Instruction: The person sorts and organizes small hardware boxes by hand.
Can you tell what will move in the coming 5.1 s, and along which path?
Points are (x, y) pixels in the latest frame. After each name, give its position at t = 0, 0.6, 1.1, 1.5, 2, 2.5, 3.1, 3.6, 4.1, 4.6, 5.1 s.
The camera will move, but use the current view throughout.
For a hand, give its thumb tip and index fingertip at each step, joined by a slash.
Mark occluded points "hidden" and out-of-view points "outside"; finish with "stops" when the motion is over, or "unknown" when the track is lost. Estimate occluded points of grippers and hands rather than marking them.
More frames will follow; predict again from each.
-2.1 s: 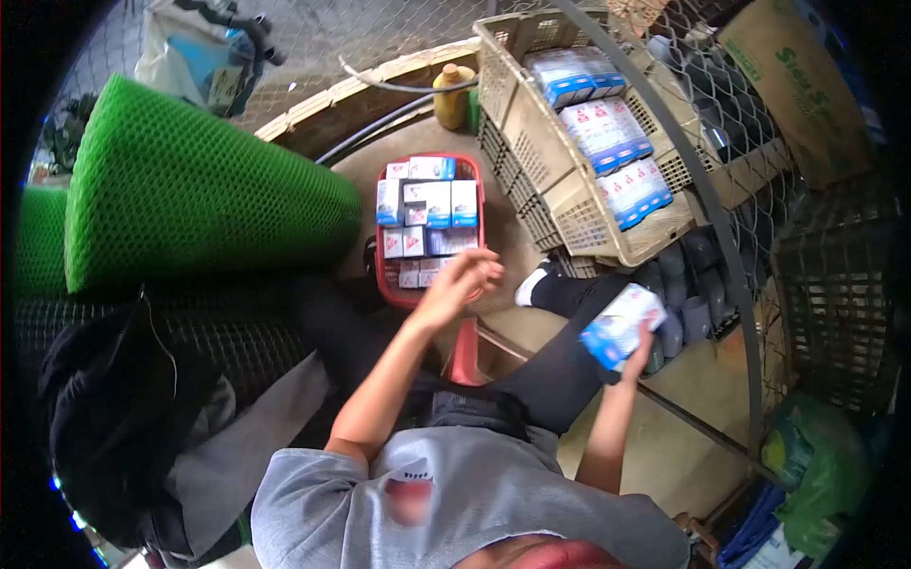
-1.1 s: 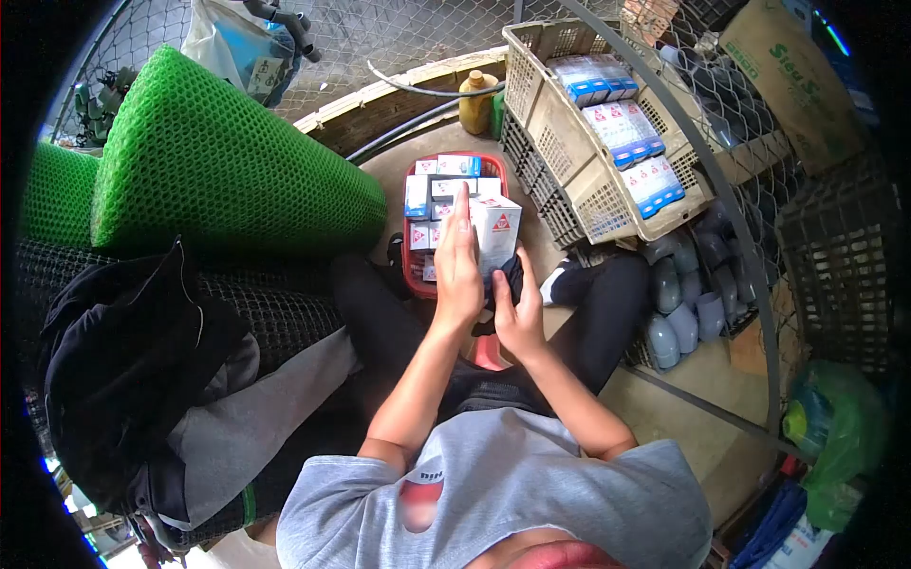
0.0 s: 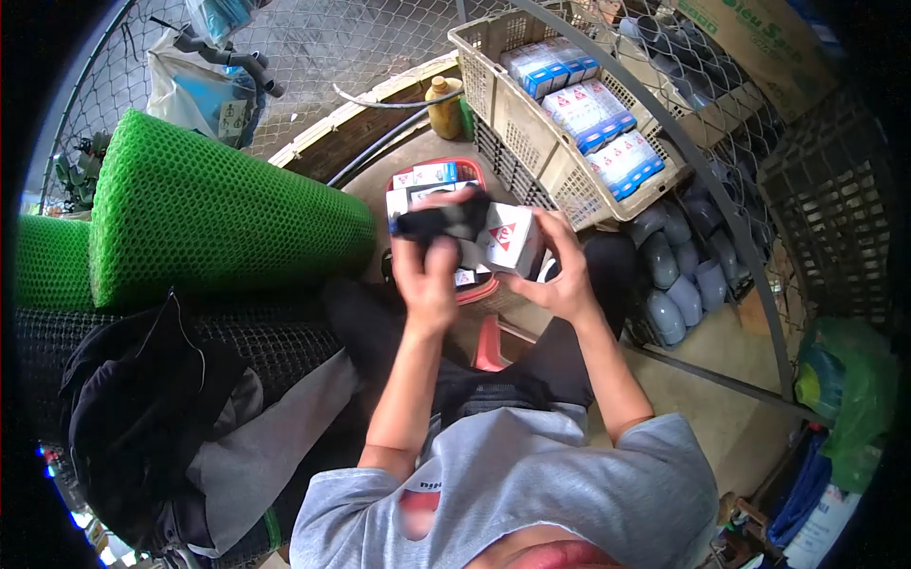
small white and blue hardware box: (511, 239) (539, 241) (543, 230) (525, 235) (523, 292) (502, 270) (434, 250) (423, 223) stops
black and grey cloth glove: (443, 219) (504, 265) (521, 268) (527, 275) (485, 272) (467, 271) (452, 295) (434, 256) (475, 257) (549, 264) (585, 276)
left hand: (463, 247)/(456, 208) (495, 311)/(519, 276) (525, 318)/(540, 274) (530, 319)/(550, 284) (500, 296)/(492, 257) (484, 283)/(485, 265) (431, 257)/(430, 258) (420, 241)/(414, 243) (466, 247)/(460, 231) (544, 73)/(542, 57) (548, 89)/(547, 64)
right hand: (509, 276)/(536, 211) (528, 280)/(556, 222) (559, 241)/(525, 217) (551, 240)/(524, 214) (520, 283)/(524, 253) (508, 262)/(507, 245) (459, 238)/(474, 222) (490, 286)/(500, 262) (481, 237)/(473, 236) (580, 246)/(548, 233) (615, 260)/(589, 250)

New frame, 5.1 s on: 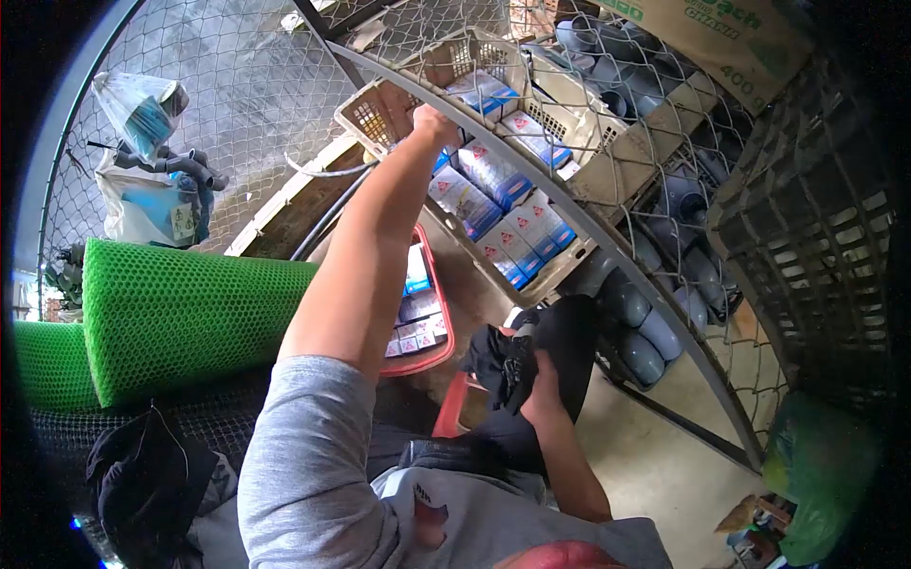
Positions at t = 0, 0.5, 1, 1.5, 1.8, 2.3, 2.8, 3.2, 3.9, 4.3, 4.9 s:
black and grey cloth glove: (501, 364) (503, 357) (410, 322) (324, 394) (359, 372) (395, 383) (435, 387) (417, 397) (462, 413) (452, 375) (449, 369)
small white and blue hardware box: hidden (426, 129) (370, 341) (308, 375) (325, 398) (374, 428) (382, 422) (371, 391) (383, 404) (404, 348) (403, 361)
left hand: (459, 141)/(456, 110) (423, 132)/(419, 114) (386, 367)/(355, 299) (332, 389)/(316, 349) (339, 404)/(315, 363) (407, 435)/(386, 394) (419, 430)/(387, 386) (395, 398)/(368, 358) (430, 416)/(384, 368) (403, 344)/(403, 338) (404, 353)/(410, 360)
right hand: (536, 342)/(506, 333) (539, 342)/(507, 321) (409, 368)/(403, 321) (333, 387)/(318, 349) (365, 369)/(366, 337) (390, 368)/(378, 357) (424, 382)/(417, 353) (408, 395)/(416, 352) (460, 369)/(447, 362) (469, 361)/(459, 356) (459, 361)/(453, 357)

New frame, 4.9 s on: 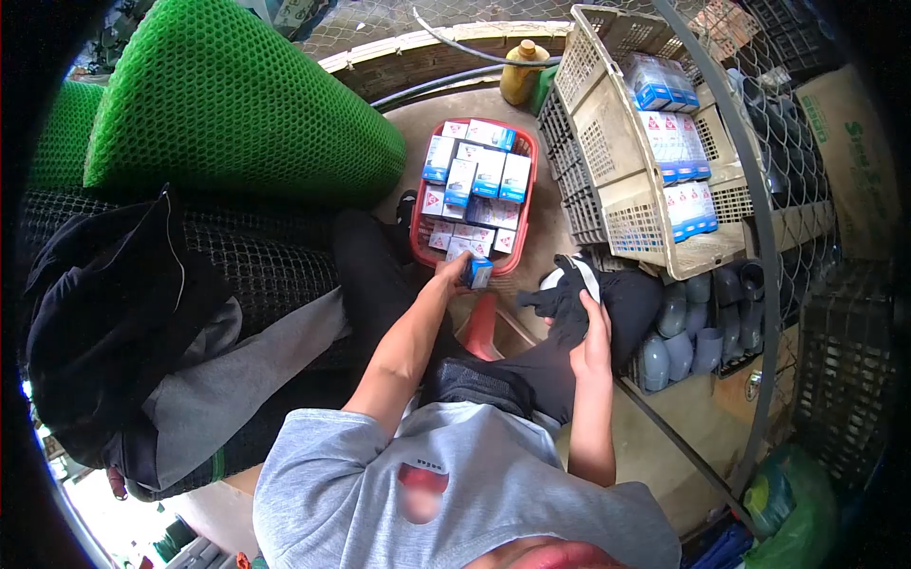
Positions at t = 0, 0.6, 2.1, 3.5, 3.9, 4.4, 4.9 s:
black and grey cloth glove: (568, 294) (568, 290) (568, 289) (470, 266) (478, 258) (524, 196) (544, 251)
small white and blue hardware box: (470, 260) (456, 226) (449, 238) stops
larger white and blue hardware box: hidden hidden hidden (661, 124) (669, 135) (563, 257) (560, 283)
left hand: (473, 253)/(468, 262) (463, 232)/(442, 223) (482, 249)/(478, 250) (474, 248)/(474, 249) (480, 242)/(483, 241) (548, 328)/(585, 246) (552, 299)/(565, 237)
right hand: (586, 291)/(575, 285) (585, 287)/(576, 279) (586, 286)/(580, 278) (654, 145)/(684, 142) (666, 179)/(708, 155) (616, 257)/(565, 215) (595, 268)/(557, 238)

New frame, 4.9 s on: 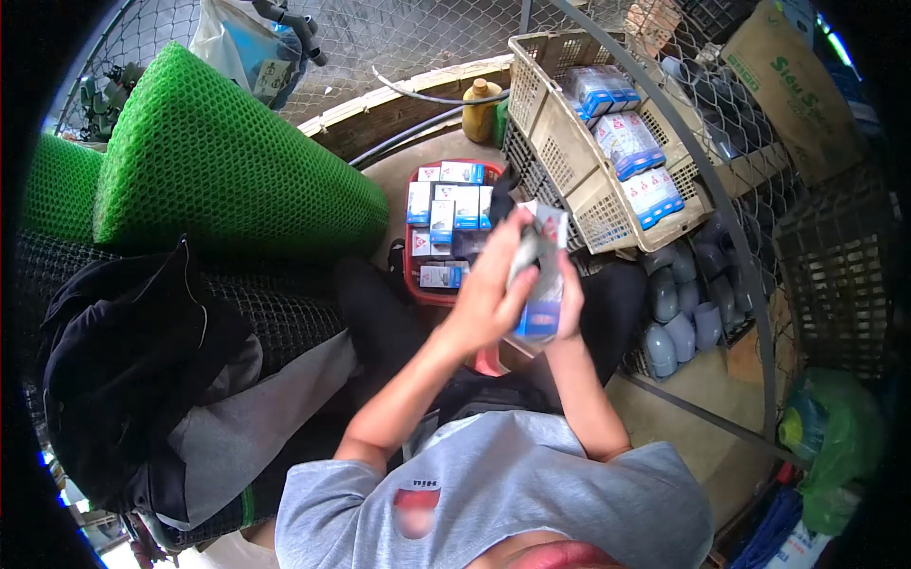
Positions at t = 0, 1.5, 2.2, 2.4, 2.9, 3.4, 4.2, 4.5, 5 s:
black and grey cloth glove: (518, 242) (494, 303) (495, 303) (493, 311) (471, 268) (466, 262) (455, 261) stops
larger white and blue hardware box: (541, 273) (523, 258) (555, 253) (537, 225) (506, 206) (505, 201) (501, 203) (500, 206) (494, 210)
left hand: (534, 281)/(532, 227) (530, 308)/(496, 252) (530, 300)/(516, 255) (505, 284)/(497, 247) (505, 262)/(490, 228) (499, 264)/(491, 229) (487, 255)/(482, 226) (490, 254)/(485, 224) (482, 254)/(477, 223)
right hand: (568, 253)/(530, 236) (558, 230)/(516, 222) (589, 247)/(551, 217) (567, 228)/(572, 205) (523, 256)/(536, 201) (516, 252)/(542, 200) (507, 254)/(524, 199) (515, 250)/(528, 197) (514, 245)/(522, 196)

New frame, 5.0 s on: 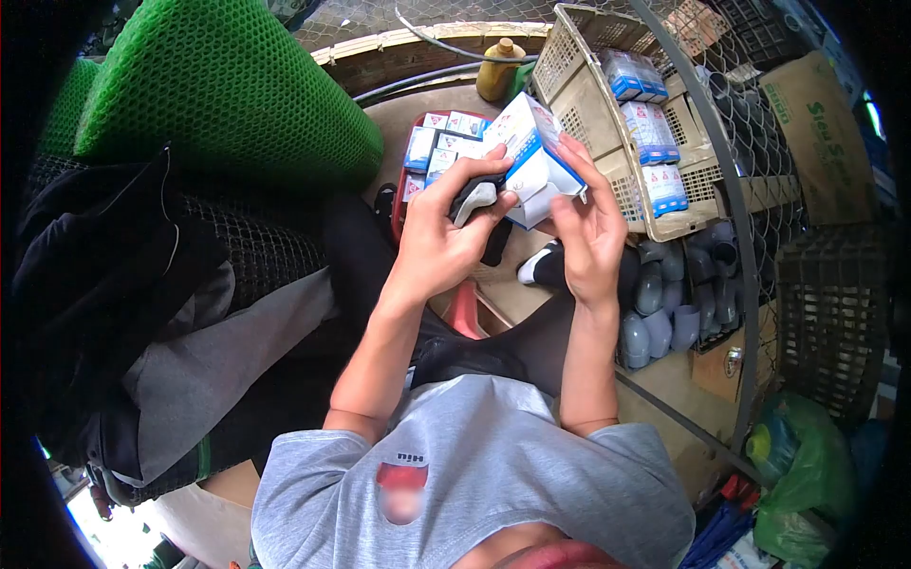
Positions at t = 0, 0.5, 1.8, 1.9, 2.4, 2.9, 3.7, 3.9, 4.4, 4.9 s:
black and grey cloth glove: (477, 203) (481, 205) (441, 239) (439, 247) (484, 253) (441, 255) (421, 221) (403, 210) (368, 194) (383, 199)
small white and blue hardware box: (424, 224) (424, 224) (424, 224) (424, 224) (424, 224) (424, 224) (425, 210) (418, 199) (403, 164) (408, 171)
larger white and blue hardware box: (532, 159) (530, 160) (535, 190) (525, 200) (551, 232) (552, 239) (479, 228) (466, 226) (480, 219) (466, 222)
left hand: (509, 203)/(511, 169) (511, 202)/(507, 169) (480, 273)/(463, 206) (480, 279)/(472, 213) (512, 272)/(513, 229) (445, 225)/(414, 225) (429, 221)/(401, 215) (418, 212)/(389, 205) (397, 189)/(365, 176) (407, 197)/(378, 179)
right hand: (547, 200)/(565, 151) (542, 193)/(557, 155) (578, 179)/(596, 121) (561, 187)/(578, 149) (579, 220)/(575, 201) (579, 223)/(587, 220) (491, 211)/(503, 229) (477, 205)/(501, 236) (485, 196)/(493, 228) (483, 202)/(485, 226)

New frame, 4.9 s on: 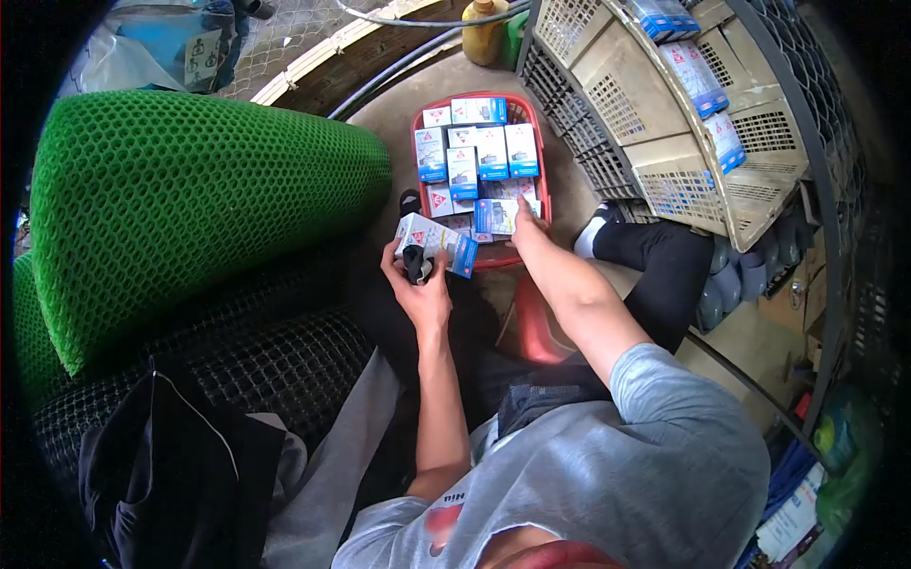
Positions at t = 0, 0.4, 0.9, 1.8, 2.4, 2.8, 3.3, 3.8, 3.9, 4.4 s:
black and grey cloth glove: (416, 263) (423, 260) (428, 258) (433, 257) (435, 256) (434, 258) (442, 256) (450, 255) (447, 255) (443, 256)
small white and blue hardware box: (437, 245) (448, 235) (453, 221) (457, 218) (455, 218) (457, 222) (468, 224) (480, 223) (478, 223) (460, 235)
larger white and blue hardware box: (507, 216) (506, 216) (509, 211) (510, 207) (510, 206) (510, 208) (510, 210) (508, 214) (508, 215) (495, 233)
left hand: (443, 252)/(400, 240) (449, 251)/(407, 237) (451, 251)/(411, 233) (457, 253)/(419, 233) (455, 252)/(417, 232) (457, 254)/(419, 233) (464, 253)/(427, 229) (473, 254)/(436, 228) (471, 253)/(433, 228) (466, 256)/(429, 230)
right hand: (520, 191)/(527, 213) (518, 199)/(514, 205) (515, 198)/(506, 203) (509, 198)/(506, 207) (496, 212)/(491, 215) (492, 213)/(489, 212) (495, 218)/(491, 217) (513, 216)/(504, 218) (513, 217)/(502, 217) (490, 242)/(488, 242)

